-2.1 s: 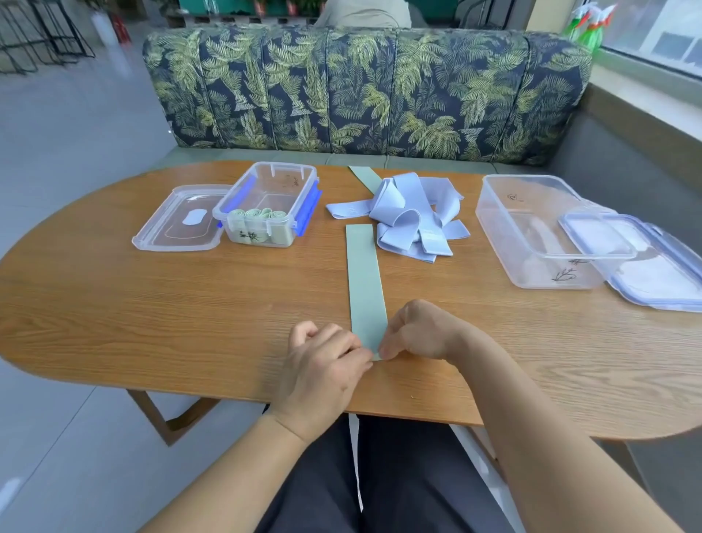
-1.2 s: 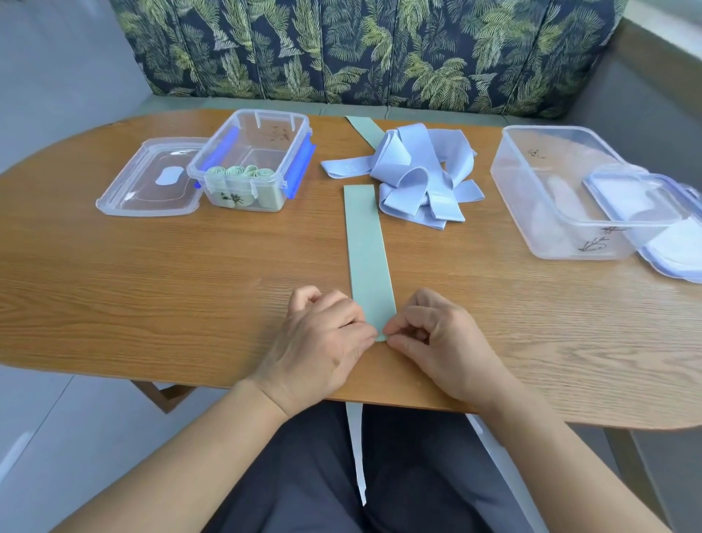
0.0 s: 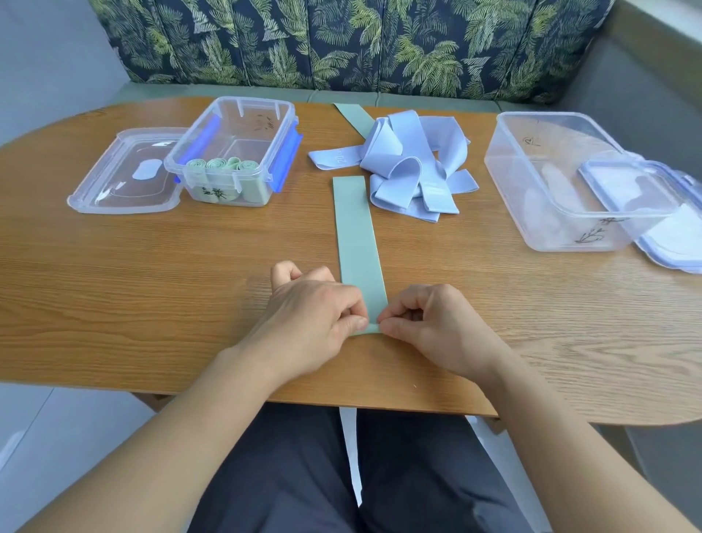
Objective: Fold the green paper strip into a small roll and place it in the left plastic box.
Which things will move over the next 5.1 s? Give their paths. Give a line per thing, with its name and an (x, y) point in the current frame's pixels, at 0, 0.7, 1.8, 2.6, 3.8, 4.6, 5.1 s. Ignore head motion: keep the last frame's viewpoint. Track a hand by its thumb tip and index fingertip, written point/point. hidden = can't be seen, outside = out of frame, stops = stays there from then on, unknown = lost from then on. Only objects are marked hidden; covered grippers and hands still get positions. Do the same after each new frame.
green paper strip: (358, 251) (358, 249) (357, 243) (354, 239) (354, 231) (353, 224) (362, 263)
left hand: (371, 312)/(363, 324) (375, 320)/(365, 323) (361, 310)/(365, 304) (356, 274)/(363, 257) (342, 264)/(361, 246) (337, 254)/(356, 234) (341, 285)/(357, 263)
right hand: (380, 323)/(377, 323) (382, 317)/(388, 318) (377, 309)/(374, 318) (384, 305)/(374, 312) (383, 285)/(360, 276) (377, 281)/(360, 272) (390, 323)/(370, 322)

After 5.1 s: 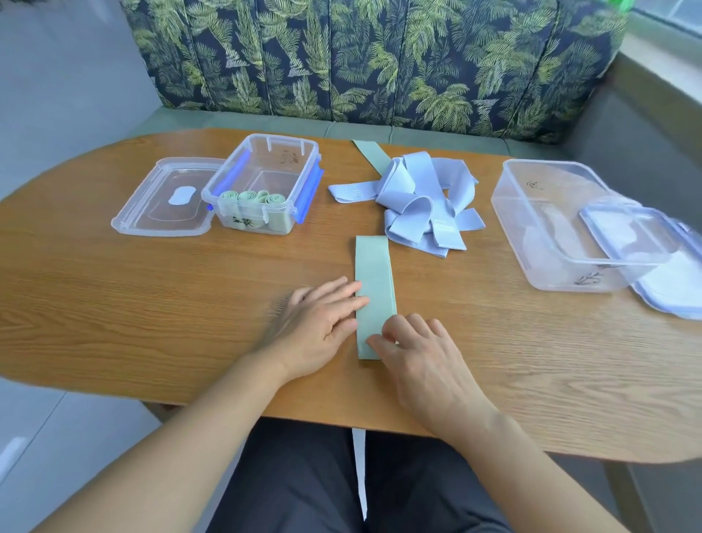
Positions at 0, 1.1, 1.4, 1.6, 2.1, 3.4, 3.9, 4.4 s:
green paper strip: (376, 296) (385, 296) (384, 294) (385, 295) (384, 287) (383, 279) (382, 273) (381, 272)
left hand: (355, 314)/(370, 293) (378, 323)/(391, 290) (371, 314)/(391, 290) (373, 315)/(392, 290) (370, 307)/(393, 288) (375, 281)/(386, 262) (378, 281)/(386, 260) (384, 256)/(375, 245)
right hand: (400, 354)/(381, 350) (410, 358)/(381, 342) (412, 360)/(381, 329) (410, 356)/(388, 344) (406, 344)/(383, 326) (404, 316)/(392, 315) (405, 301)/(390, 290) (398, 307)/(396, 305)

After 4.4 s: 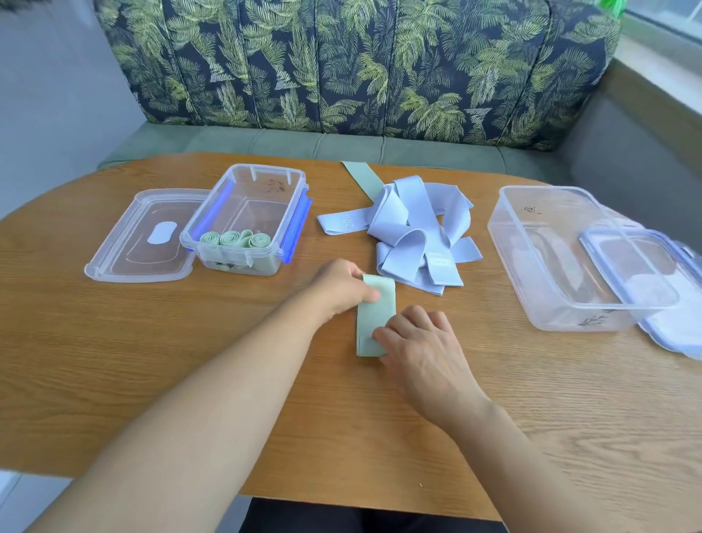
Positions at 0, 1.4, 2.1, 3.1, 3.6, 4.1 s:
green paper strip: (375, 315) (369, 363) (367, 351) (375, 348) (374, 345) (337, 318)
left hand: (378, 296)/(368, 283) (370, 342)/(369, 325) (371, 339)/(369, 323) (371, 350)/(375, 331) (381, 362)/(377, 331) (335, 326)/(339, 317)
right hand: (394, 356)/(391, 355) (378, 398)/(381, 391) (380, 373)/(376, 357) (377, 334)/(392, 311) (386, 321)/(394, 342) (344, 323)/(342, 301)

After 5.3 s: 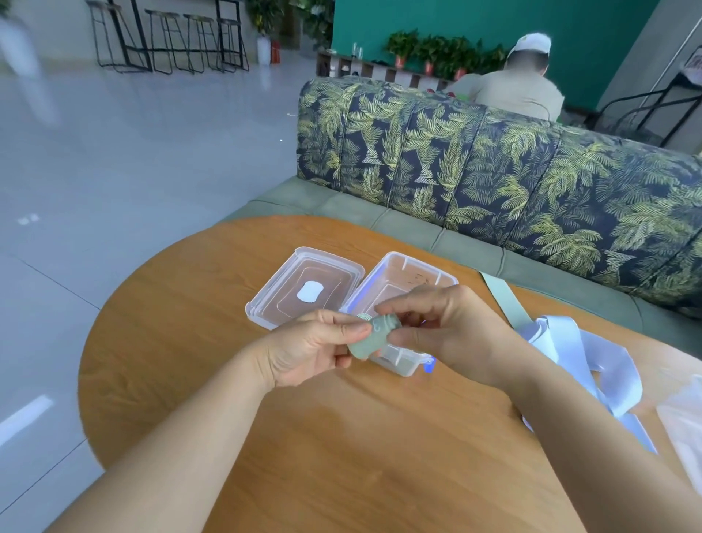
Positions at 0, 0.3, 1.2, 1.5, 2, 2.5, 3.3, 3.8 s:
green paper strip: (373, 335) (379, 282) (369, 305) stops
left hand: (372, 333)/(385, 339) (351, 282)/(351, 278) (343, 304)/(346, 296) (343, 305)/(346, 297) (343, 305)/(345, 297) (344, 305)/(347, 296) (345, 305)/(347, 295) (367, 296)/(357, 305)
right hand: (388, 338)/(371, 318) (387, 283)/(375, 265) (367, 308)/(369, 307) (359, 308)/(373, 303) (353, 313)/(372, 305) (375, 304)/(375, 301) stops

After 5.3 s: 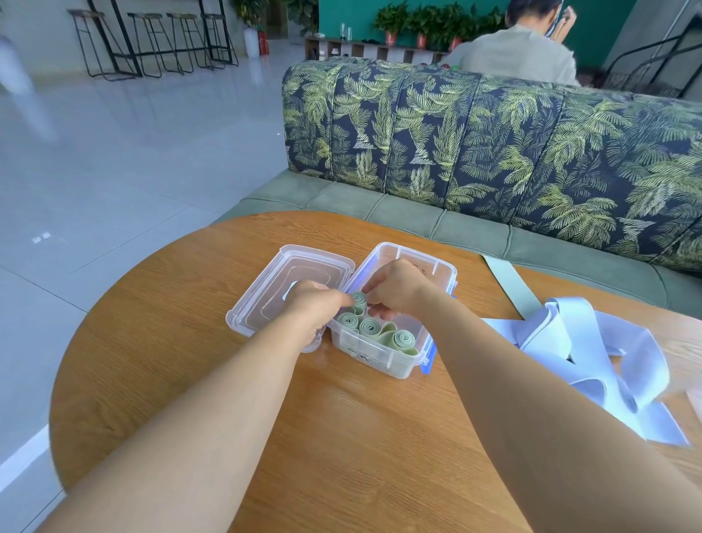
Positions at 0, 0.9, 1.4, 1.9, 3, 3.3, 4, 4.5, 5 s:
left hand: (354, 298)/(342, 301) (354, 299)/(341, 300) (353, 298)/(341, 298) (352, 296)/(342, 297) (352, 277)/(344, 278) (411, 293)/(413, 296) (558, 479)/(523, 391) (541, 495)/(531, 406) (524, 323)/(539, 333)
right hand: (373, 301)/(367, 297) (378, 296)/(370, 302) (378, 296)/(370, 300) (375, 294)/(370, 301) (409, 281)/(397, 288) (483, 300)/(470, 311) outside/(689, 483) (570, 473)/(581, 400) (594, 389)/(582, 414)

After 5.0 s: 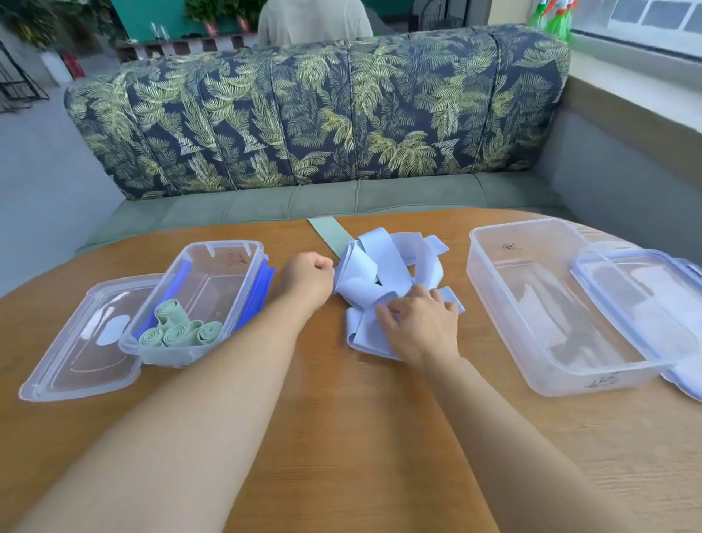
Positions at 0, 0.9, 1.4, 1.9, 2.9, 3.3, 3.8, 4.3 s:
green paper strip: (333, 236) (337, 231) (350, 227) (350, 344) (351, 413) (352, 411) (330, 423) (324, 433)
left hand: (327, 268)/(337, 272) (346, 246)/(343, 248) (352, 197)/(344, 187) (340, 372)/(335, 361) (314, 356)/(302, 341) (347, 301)/(342, 301) (304, 297)/(300, 286) (298, 331)/(302, 305)
right hand: (382, 300)/(387, 323) (384, 305)/(392, 300) (383, 302)/(388, 300) (401, 347)/(400, 356) (365, 383)/(361, 375) (367, 375)/(360, 362) (345, 395)/(355, 408) (350, 398)/(347, 401)

